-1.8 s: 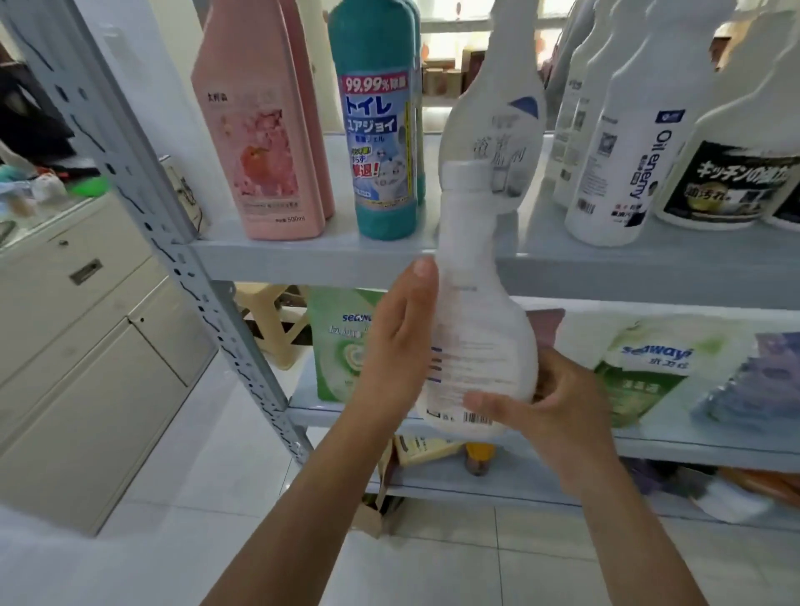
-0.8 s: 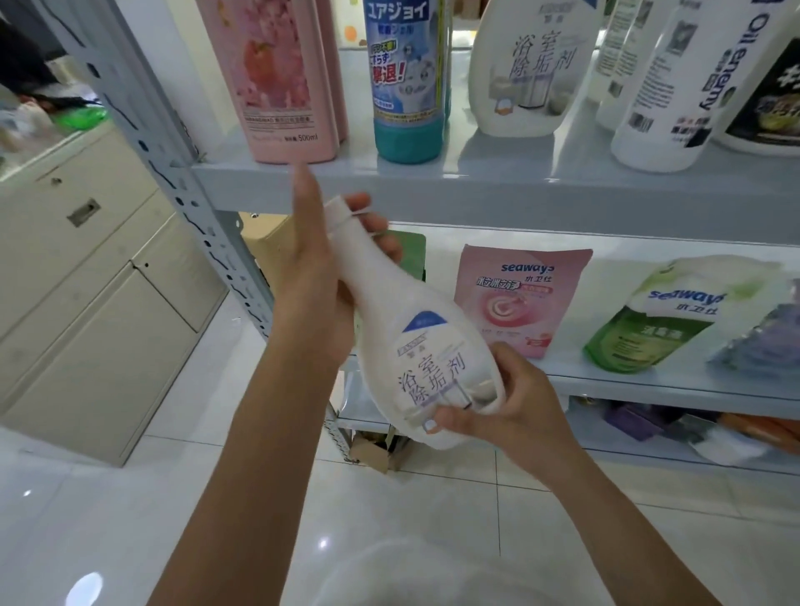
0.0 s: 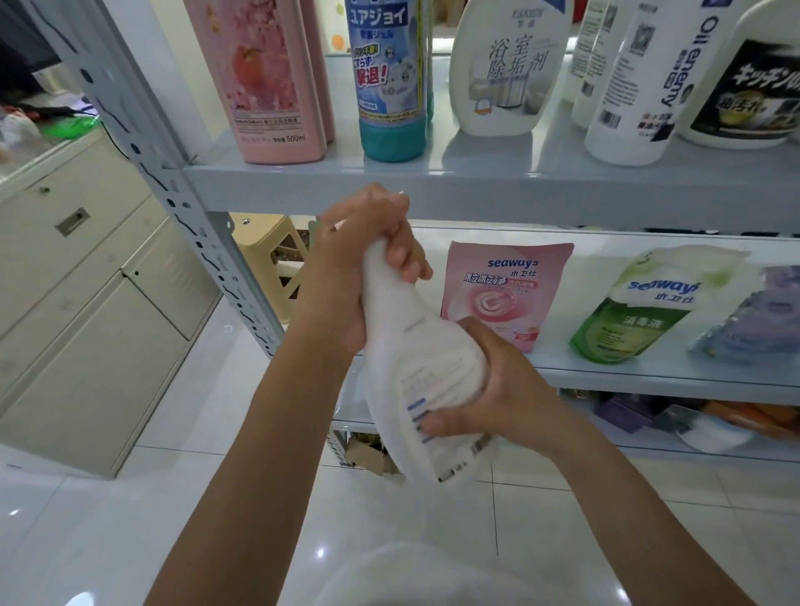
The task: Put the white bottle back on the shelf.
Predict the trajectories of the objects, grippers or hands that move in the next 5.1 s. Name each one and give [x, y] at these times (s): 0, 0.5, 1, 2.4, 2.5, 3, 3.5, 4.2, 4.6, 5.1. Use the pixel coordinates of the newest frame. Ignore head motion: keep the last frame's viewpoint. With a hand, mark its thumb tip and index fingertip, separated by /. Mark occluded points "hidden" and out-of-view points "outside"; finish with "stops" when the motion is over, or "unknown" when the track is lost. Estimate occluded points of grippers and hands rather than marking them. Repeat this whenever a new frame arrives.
white bathroom descaler bottle: [419, 362] [453, 373] [436, 373] [443, 335] [451, 326] [459, 315] [507, 287] [524, 286] [533, 280] [536, 281]
white descaler bottle cap: hidden hidden hidden hidden hidden hidden [470, 129] [498, 125] [509, 119] [508, 97]
left hand: [413, 210]/[388, 237] [443, 224]/[406, 241] [412, 198]/[377, 220] [421, 176]/[402, 187] [423, 156]/[399, 174] [441, 135]/[417, 154] [457, 134]/[487, 103] [476, 141]/[511, 104] [478, 126]/[515, 92] [498, 103]/[488, 85]

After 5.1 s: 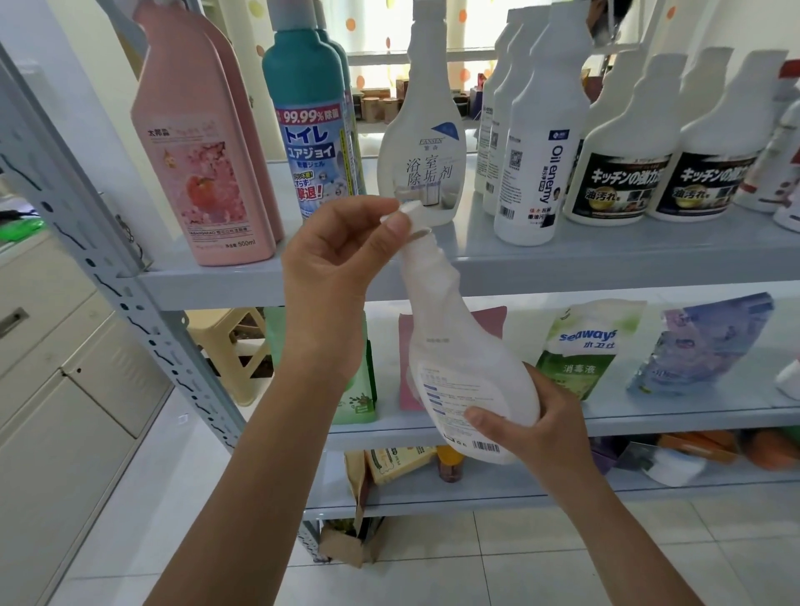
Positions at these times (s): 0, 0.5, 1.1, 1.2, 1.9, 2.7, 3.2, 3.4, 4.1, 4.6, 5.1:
white bathroom descaler bottle: [460, 354] [465, 362] [460, 351] [459, 349] [439, 354] [423, 347] [432, 337] [440, 340] [454, 340] [458, 332] [427, 317]
white descaler bottle cap: [411, 217] [435, 231] [428, 235] [430, 232] [411, 227] [375, 207] [412, 194] [420, 198] [433, 199] [439, 191] [359, 218]
left hand: [403, 223]/[395, 210] [410, 242]/[438, 214] [448, 249]/[440, 220] [441, 241]/[438, 220] [405, 228]/[409, 225] [397, 200]/[379, 195] [389, 186]/[415, 183] [393, 188]/[412, 172] [430, 173]/[412, 130] [442, 220]/[438, 199] [501, 324]/[447, 273]
right hand: [460, 418]/[484, 376] [469, 433]/[473, 371] [456, 416]/[484, 363] [457, 420]/[481, 368] [458, 430]/[447, 374] [445, 416]/[435, 363] [454, 413]/[441, 359] [456, 426]/[442, 365] [468, 421]/[452, 362] [478, 405]/[455, 357] [428, 384]/[472, 330]

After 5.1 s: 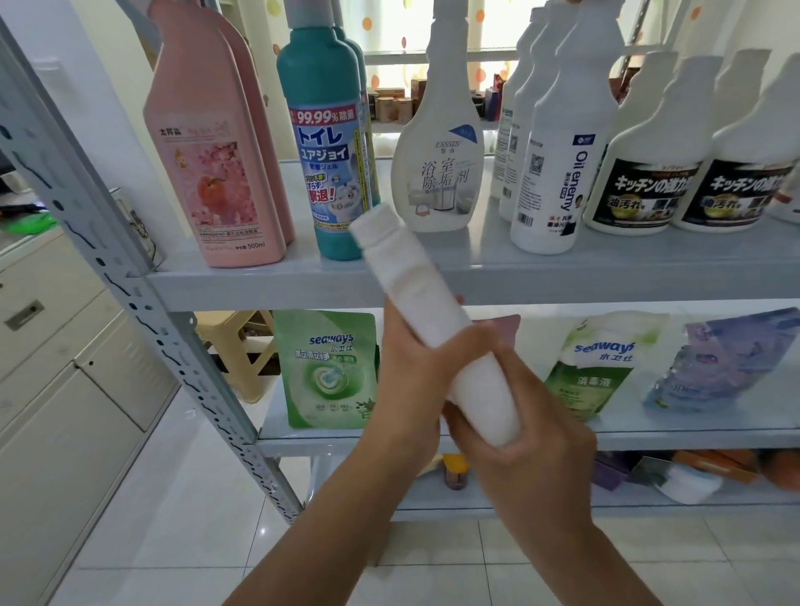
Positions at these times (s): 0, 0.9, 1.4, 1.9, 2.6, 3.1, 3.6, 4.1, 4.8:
white bathroom descaler bottle: [441, 331] [367, 277] [337, 235] [339, 235] [436, 157] [454, 141] [447, 140] stops
white bathroom descaler bottle: [439, 131] [439, 131] [440, 142] [441, 158] [544, 292] [545, 307] [481, 361] [473, 365] [467, 361]
white descaler bottle cap: [374, 226] [328, 117] [309, 75] [301, 85] outside [461, 3] stops
left hand: [520, 340]/[462, 283] [403, 318]/[360, 278] [369, 271]/[328, 239] [365, 268]/[327, 241] [451, 191]/[409, 150] [447, 184]/[393, 116] [521, 292]/[484, 295] [499, 267]/[482, 267] [462, 241]/[442, 240]
right hand: [440, 399]/[487, 343] [406, 321]/[413, 270] [416, 161]/[481, 95] [412, 206]/[446, 175] [516, 357]/[535, 317] [515, 377]/[531, 331] [456, 441]/[468, 386] [438, 434]/[406, 403] [485, 459]/[477, 387]

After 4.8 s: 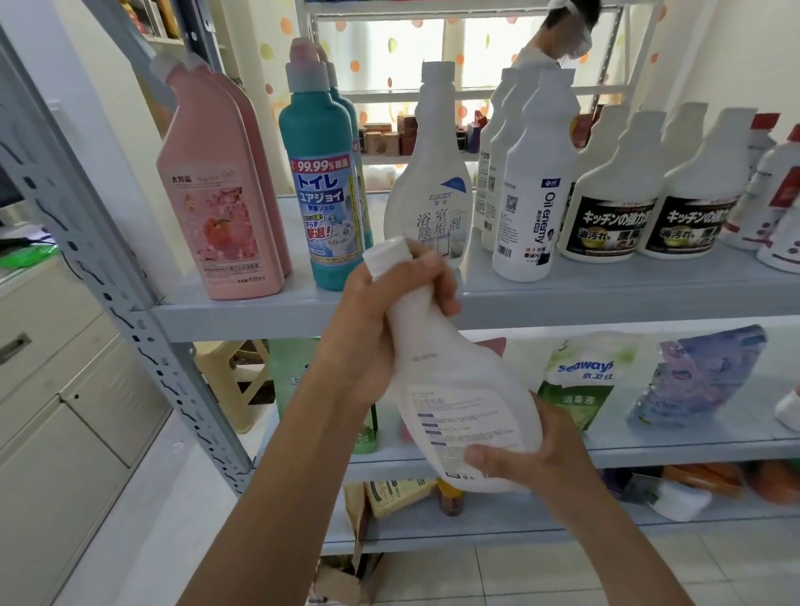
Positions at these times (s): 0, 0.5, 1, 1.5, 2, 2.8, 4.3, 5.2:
white bathroom descaler bottle: [452, 381] [434, 387] [456, 421] [446, 415] [425, 387] [397, 340] [440, 203] [431, 202]
left hand: [445, 277]/[429, 276] [387, 255]/[370, 278] [428, 258]/[397, 272] [398, 291]/[391, 300] [418, 304]/[411, 307] [413, 263]/[413, 279] [432, 265]/[386, 207] [437, 313]/[426, 278]
right hand: [474, 472]/[465, 406] [435, 468]/[461, 400] [478, 484]/[439, 438] [465, 411]/[448, 414] [462, 377]/[441, 387] [435, 470]/[437, 360] [440, 259]/[462, 208] [494, 277]/[503, 246]

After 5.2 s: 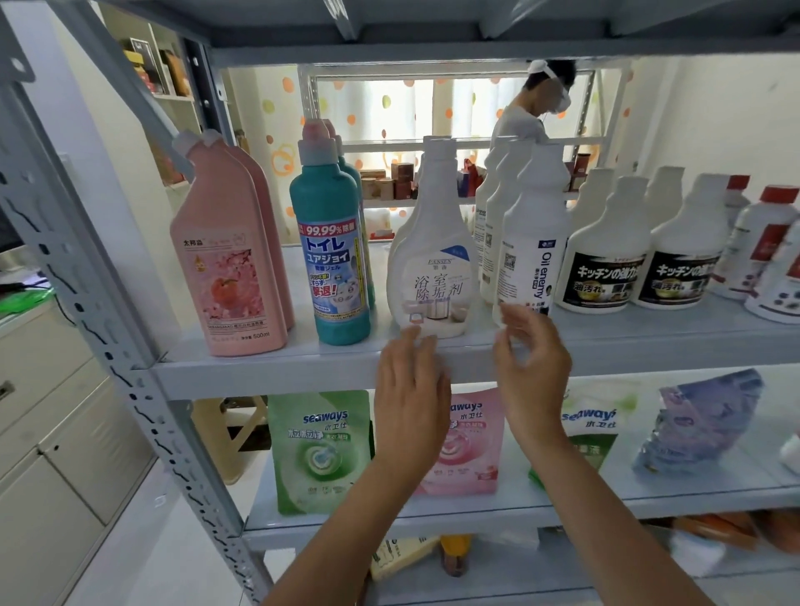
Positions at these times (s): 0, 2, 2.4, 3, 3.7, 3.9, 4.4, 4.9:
white Oil enemy bottle: [532, 240] [461, 534] [435, 522] [455, 499] [472, 516] [473, 526] [490, 532] [503, 529]
white Oil enemy bottle cap: [548, 152] hidden hidden [434, 364] [451, 384] [441, 388] [449, 390] [456, 386]
left hand: [441, 367]/[429, 332] [456, 347]/[444, 379] [452, 386]/[436, 406] [446, 371]/[463, 366] [443, 405]/[471, 381] [478, 417]/[459, 399] [491, 428]/[477, 399] [508, 423]/[486, 409]
right hand: [496, 332]/[504, 302] outside/[399, 570] outside/[426, 543] [429, 577]/[448, 498] [437, 589]/[475, 506] [435, 601]/[477, 521] outside/[489, 530] [457, 599]/[502, 520]

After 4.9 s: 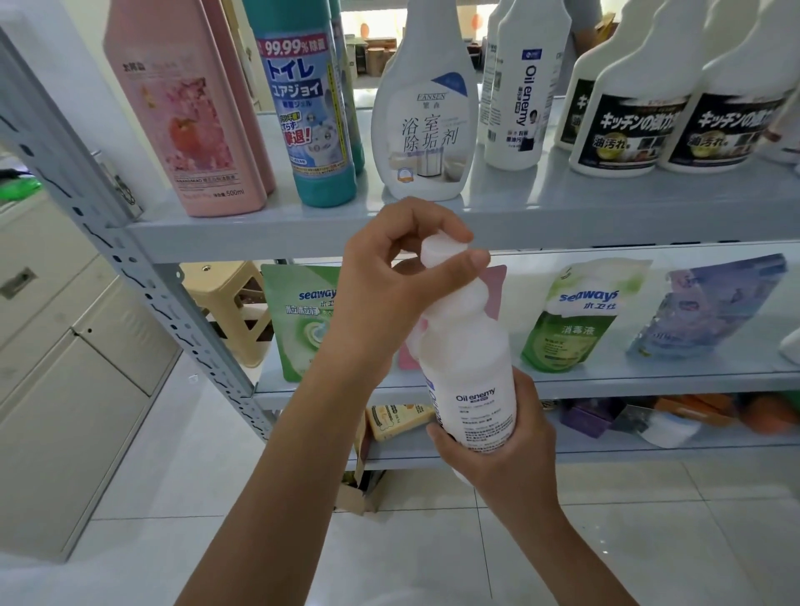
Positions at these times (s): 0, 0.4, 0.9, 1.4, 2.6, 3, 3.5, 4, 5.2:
white Oil enemy bottle: [466, 359] [488, 357] [507, 353] [523, 337] [523, 322] [507, 310] [508, 260] [500, 234] [521, 228]
white Oil enemy bottle cap: [444, 247] [437, 204] [522, 264] [505, 248] [510, 163] [498, 145] [498, 94] [498, 53] [526, 43]
left hand: [486, 264]/[462, 246] [424, 203]/[437, 180] [512, 255]/[537, 235] [539, 251]/[518, 243] [507, 161]/[504, 150] [500, 129]/[501, 131] [496, 90]/[516, 73] [479, 46]/[528, 32] [536, 6]/outside
right hand: [426, 430]/[476, 369] [439, 425]/[497, 361] [448, 425]/[518, 350] [465, 406]/[538, 342] [505, 410]/[458, 342] [492, 370]/[436, 321] [490, 337]/[460, 282] [489, 321]/[447, 261] [510, 305]/[459, 254]

